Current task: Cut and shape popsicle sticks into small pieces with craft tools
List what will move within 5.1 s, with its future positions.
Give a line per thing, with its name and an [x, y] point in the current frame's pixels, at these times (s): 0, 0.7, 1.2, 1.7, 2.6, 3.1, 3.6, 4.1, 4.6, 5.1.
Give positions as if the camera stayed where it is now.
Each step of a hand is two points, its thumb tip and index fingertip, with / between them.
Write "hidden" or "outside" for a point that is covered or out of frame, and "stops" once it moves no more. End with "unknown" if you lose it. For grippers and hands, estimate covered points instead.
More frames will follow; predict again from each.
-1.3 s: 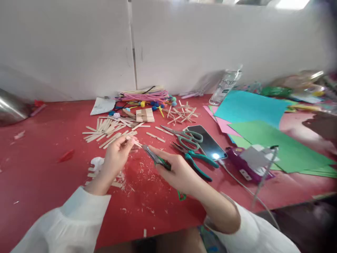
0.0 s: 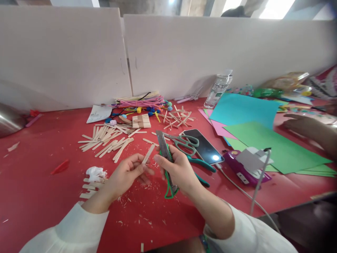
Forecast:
green utility knife: [167, 159] [162, 156] [162, 155] [163, 155] [158, 161] [156, 168] [150, 170] [145, 166] [142, 168] [149, 169]
wooden popsicle stick: [148, 155] [147, 159] [150, 156] [153, 161] [144, 155] [135, 159] [136, 159] stops
left hand: [151, 163]/[147, 166] [150, 163]/[149, 160] [150, 167]/[153, 159] [153, 170]/[158, 167] [146, 157]/[143, 158] [133, 150]/[131, 146] [133, 150]/[135, 148] [135, 150]/[139, 147] stops
right hand: [155, 154]/[157, 153] [151, 160]/[155, 157] [154, 161]/[156, 157] [157, 163]/[159, 158] [147, 168]/[154, 165] [153, 172]/[144, 151] [155, 177]/[140, 159] [155, 178]/[140, 159] [158, 181]/[139, 161] [158, 178]/[142, 159]

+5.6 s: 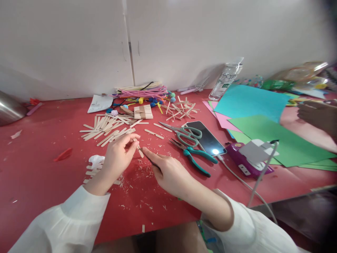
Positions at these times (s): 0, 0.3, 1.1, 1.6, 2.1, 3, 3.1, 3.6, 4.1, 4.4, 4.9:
green utility knife: [152, 162] [148, 161] [156, 164] [155, 141] [151, 146] [155, 154] [155, 155] [153, 145] [158, 154] [149, 157] [149, 157]
wooden popsicle stick: [140, 150] [140, 150] [138, 150] [135, 145] [133, 137] [134, 134] [133, 135] [135, 142] [133, 148] [136, 151] [136, 152]
left hand: [136, 142]/[139, 138] [137, 141]/[140, 138] [136, 141]/[138, 137] [132, 136]/[129, 134] [138, 142]/[137, 144] [135, 141]/[135, 144] [136, 142]/[137, 142] [136, 138]/[137, 146] [134, 138]/[132, 142] [135, 139]/[135, 146] [136, 139]/[135, 147]
right hand: [157, 167]/[143, 148] [157, 168]/[142, 149] [155, 167]/[140, 149] [141, 148]/[146, 138] [138, 147]/[142, 138] [139, 147]/[139, 138] [139, 148]/[138, 139] [139, 148]/[142, 136] [152, 156]/[143, 142] [151, 162]/[140, 147] [151, 161]/[141, 147]

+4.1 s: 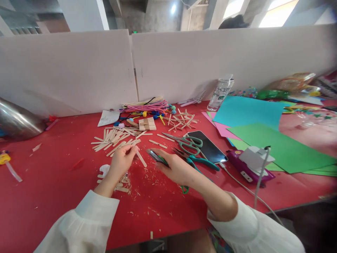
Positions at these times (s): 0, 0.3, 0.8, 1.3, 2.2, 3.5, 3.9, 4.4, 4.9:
green utility knife: [163, 162] [155, 165] [154, 166] [152, 164] [153, 163] [161, 167] [160, 168] [161, 168] [163, 158]
right hand: [157, 164]/[149, 151] [157, 170]/[146, 156] [157, 169]/[147, 156] [161, 173]/[148, 156] [156, 166]/[146, 152] [156, 168]/[143, 157] [156, 169]/[143, 157] [155, 170]/[142, 157] [151, 162]/[156, 162]

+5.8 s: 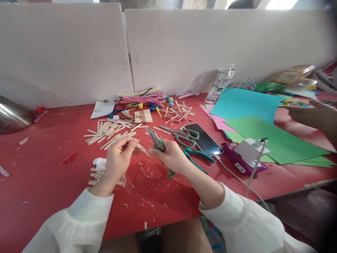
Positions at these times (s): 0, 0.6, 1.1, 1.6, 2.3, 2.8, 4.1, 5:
green utility knife: [161, 148] [157, 148] [160, 148] [158, 149] [150, 150] [150, 150] [145, 146] [157, 163]
wooden popsicle stick: [142, 148] [143, 149] [143, 153] [139, 142] [133, 135] stops
left hand: [138, 140]/[138, 144] [141, 141]/[140, 147] [139, 139]/[139, 145] [144, 144]/[142, 151] [135, 142]/[133, 150] [133, 145]/[134, 151] [133, 145]/[134, 149] [137, 143]/[136, 149]
right hand: [149, 150]/[155, 154] [148, 151]/[150, 153] [147, 149]/[155, 155] [147, 149]/[151, 150] [140, 153]/[148, 151] [143, 150]/[148, 152] [143, 142]/[150, 158] [146, 142]/[139, 163]

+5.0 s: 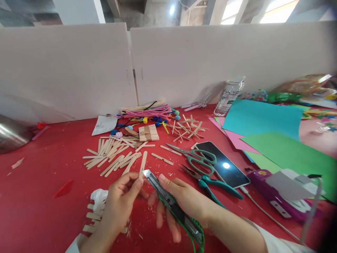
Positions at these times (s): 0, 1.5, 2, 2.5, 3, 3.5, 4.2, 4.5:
green utility knife: [173, 207] [159, 194] [166, 205] [168, 202] [154, 191] [153, 192] [170, 192] [170, 184]
wooden popsicle stick: [143, 166] [139, 172] [140, 173] [144, 177] [144, 184] [146, 185] [146, 185] [151, 182]
left hand: [146, 176]/[144, 182] [144, 182]/[139, 176] [146, 183]/[142, 177] [142, 179]/[143, 177] [141, 173]/[144, 174] [144, 174]/[145, 181] [139, 171]/[140, 170] [144, 173]/[141, 179]
right hand: [157, 173]/[149, 206] [155, 181]/[160, 207] [153, 181]/[155, 205] [156, 183]/[167, 211] [155, 189]/[165, 210] [157, 194]/[162, 201] [154, 194]/[165, 198] [160, 189]/[164, 190]

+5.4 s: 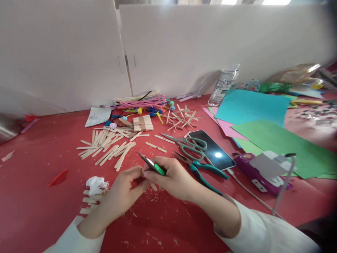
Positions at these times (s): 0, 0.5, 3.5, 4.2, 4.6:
green utility knife: [160, 170] [155, 176] [171, 193] [171, 193] [168, 187]
wooden popsicle stick: [150, 181] [132, 166] [127, 166] [134, 174] [141, 184]
left hand: [149, 178]/[148, 183] [126, 155]/[132, 160] [121, 157]/[124, 156] [129, 162]/[131, 159] [138, 170]/[138, 171]
right hand: [145, 173]/[147, 174] [154, 180]/[148, 172] unknown

